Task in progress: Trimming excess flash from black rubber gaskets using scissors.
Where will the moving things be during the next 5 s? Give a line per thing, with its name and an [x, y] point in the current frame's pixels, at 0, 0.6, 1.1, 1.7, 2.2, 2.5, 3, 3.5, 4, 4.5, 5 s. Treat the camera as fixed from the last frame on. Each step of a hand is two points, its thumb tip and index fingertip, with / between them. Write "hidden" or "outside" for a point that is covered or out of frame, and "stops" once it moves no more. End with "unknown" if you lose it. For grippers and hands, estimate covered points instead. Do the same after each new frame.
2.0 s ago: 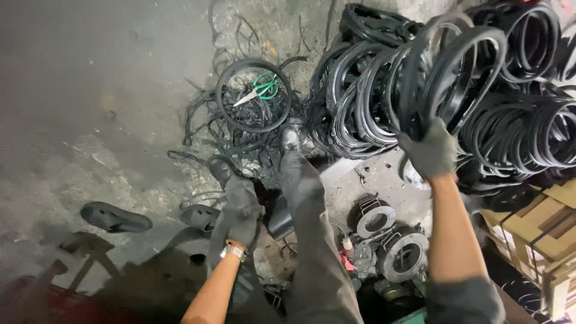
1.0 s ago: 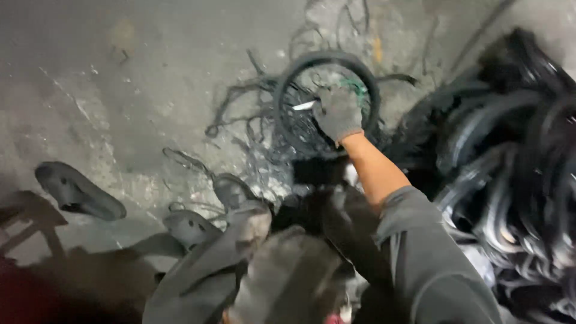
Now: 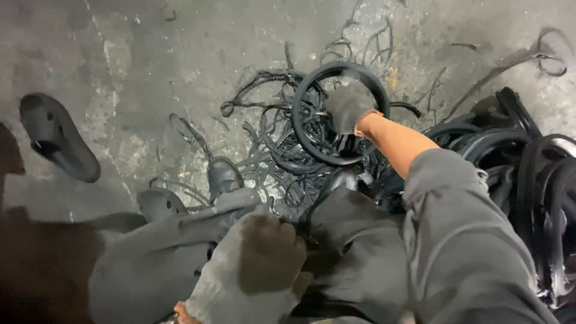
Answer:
green-handled scissors: hidden [350, 146] [532, 158] [546, 209] [561, 266] [574, 311] outside outside outside outside outside
black rubber gasket ring: [340, 113] [342, 104] [451, 80] outside hidden outside outside hidden outside outside [312, 323]
left hand: [246, 232]/[239, 229] [312, 244]/[290, 235] [330, 297]/[299, 272] [334, 188]/[426, 138] unknown
right hand: [340, 118]/[338, 113] [304, 134]/[314, 129] [511, 83]/[502, 82] outside [356, 231]/[387, 200] [536, 156]/[548, 113] [540, 195]/[538, 166] [522, 269]/[534, 242] [398, 310]/[409, 288] unknown

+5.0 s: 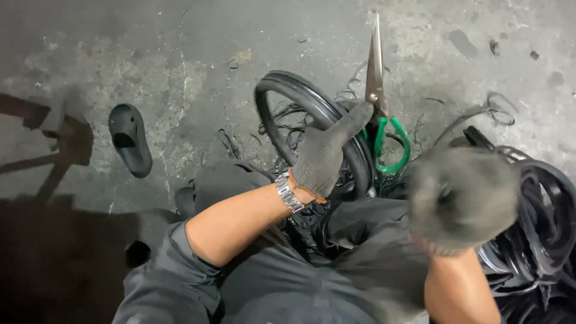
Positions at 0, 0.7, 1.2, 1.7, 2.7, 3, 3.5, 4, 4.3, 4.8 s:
green-handled scissors: [381, 108] [450, 135] [375, 194] [396, 224] [378, 223] [377, 222] [379, 220] [373, 209] stops
black rubber gasket ring: [315, 137] [350, 147] [339, 155] [321, 142] [302, 133] [300, 134] [304, 136] [304, 136] [299, 137] [298, 139]
left hand: [362, 110]/[371, 112] [390, 142]/[394, 118] [293, 113]/[351, 98] [300, 118]/[341, 105] [290, 121]/[323, 115] [288, 121]/[322, 115] [293, 124]/[326, 113] [289, 125]/[325, 116] [290, 128]/[325, 121] [293, 128]/[320, 119]
right hand: [424, 137]/[446, 128] [409, 159]/[419, 139] [350, 222]/[362, 196] [380, 234]/[398, 224] [373, 241]/[390, 221] [369, 239]/[388, 218] [375, 242]/[393, 213] [365, 233]/[387, 206] stops

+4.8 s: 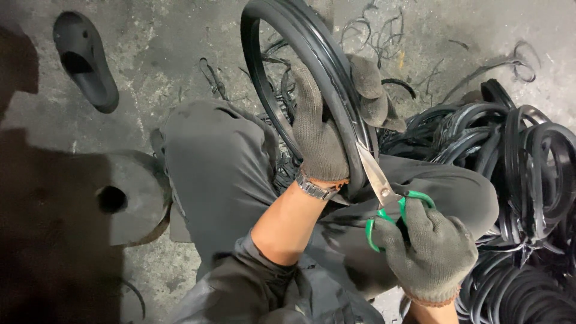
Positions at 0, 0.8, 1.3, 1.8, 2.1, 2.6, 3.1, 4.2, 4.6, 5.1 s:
green-handled scissors: [388, 196] [394, 197] [398, 194] [400, 192] [398, 191] [438, 215] [420, 171] [401, 215] [392, 208] [395, 205]
black rubber gasket ring: [309, 97] [308, 99] [311, 91] [310, 91] [312, 92] [330, 98] [355, 100] [338, 108] [334, 105] [326, 103]
left hand: [303, 81]/[343, 71] [303, 81]/[373, 89] [311, 81]/[371, 90] [323, 86]/[378, 95] [324, 90]/[366, 90] [343, 96]/[387, 104] [361, 111]/[402, 90] [317, 82]/[389, 99] [318, 79]/[380, 86] [310, 80]/[376, 90]
right hand: [375, 220]/[408, 198] [380, 218]/[415, 198] [384, 216]/[417, 196] [384, 214]/[415, 199] [382, 216]/[416, 196] [417, 220]/[440, 183] [374, 197]/[414, 175] [388, 236]/[412, 221] [381, 228]/[410, 213] [378, 227]/[411, 221]

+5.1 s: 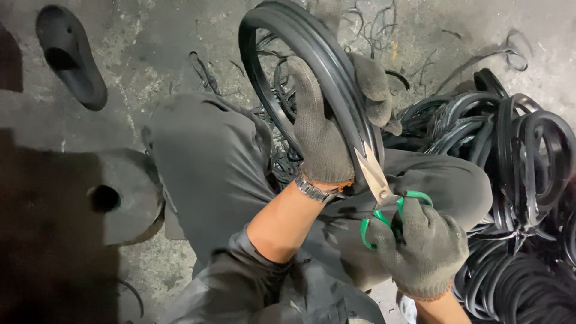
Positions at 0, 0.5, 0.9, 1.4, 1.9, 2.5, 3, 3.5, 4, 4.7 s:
green-handled scissors: [385, 197] [390, 196] [399, 200] [395, 198] [395, 191] [398, 186] [399, 183] [398, 180] [476, 140] [372, 179]
black rubber gasket ring: [311, 95] [303, 94] [306, 93] [307, 92] [305, 91] [302, 91] [303, 92] [303, 92] [329, 95] [368, 67]
left hand: [293, 72]/[362, 81] [291, 72]/[362, 81] [295, 75]/[370, 84] [299, 72]/[364, 78] [297, 71]/[366, 76] [298, 76]/[379, 97] [306, 82]/[371, 93] [314, 87]/[356, 85] [353, 105]/[400, 111] [376, 33]/[381, 30]
right hand: [369, 220]/[401, 213] [379, 219]/[411, 198] [389, 219]/[415, 200] [384, 220]/[409, 202] [382, 213]/[411, 202] [385, 213]/[418, 193] [384, 216]/[417, 203] [384, 212]/[412, 203] [443, 167]/[422, 152] [366, 200]/[379, 181]

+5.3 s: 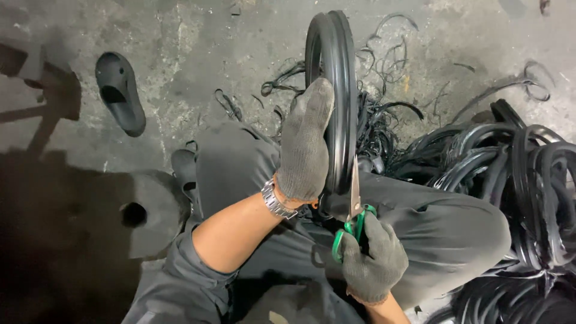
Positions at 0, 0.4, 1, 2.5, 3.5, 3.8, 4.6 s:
green-handled scissors: [355, 212] [355, 209] [358, 203] [423, 154] [352, 223] [351, 221] [358, 220]
black rubber gasket ring: [331, 103] [326, 100] [330, 97] [353, 112] [334, 121] stops
left hand: [323, 86]/[348, 97] [323, 91]/[343, 86] [330, 96]/[341, 85] [366, 132]/[374, 119] [327, 87]/[348, 91] stops
right hand: [346, 232]/[365, 212] [347, 230]/[366, 209] [350, 228]/[370, 208] [401, 178]/[399, 168] [350, 245]/[363, 224] [347, 244]/[362, 222] [354, 239]/[368, 218]

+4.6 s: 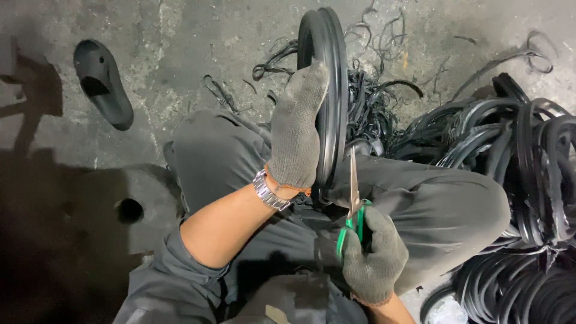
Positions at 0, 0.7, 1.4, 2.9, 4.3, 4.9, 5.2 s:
green-handled scissors: [354, 209] [347, 199] [365, 198] [345, 208] [348, 203] [360, 202] [349, 211]
left hand: [318, 71]/[339, 74] [316, 75]/[331, 67] [314, 72]/[335, 83] [303, 65]/[335, 78] [312, 66]/[326, 65] [319, 72]/[343, 80] [312, 67]/[337, 68]
right hand: [351, 228]/[364, 207] [342, 223]/[358, 200] [364, 217]/[370, 199] [342, 229]/[356, 208] [344, 226]/[360, 207] [358, 224]/[369, 205] [349, 231]/[360, 212]

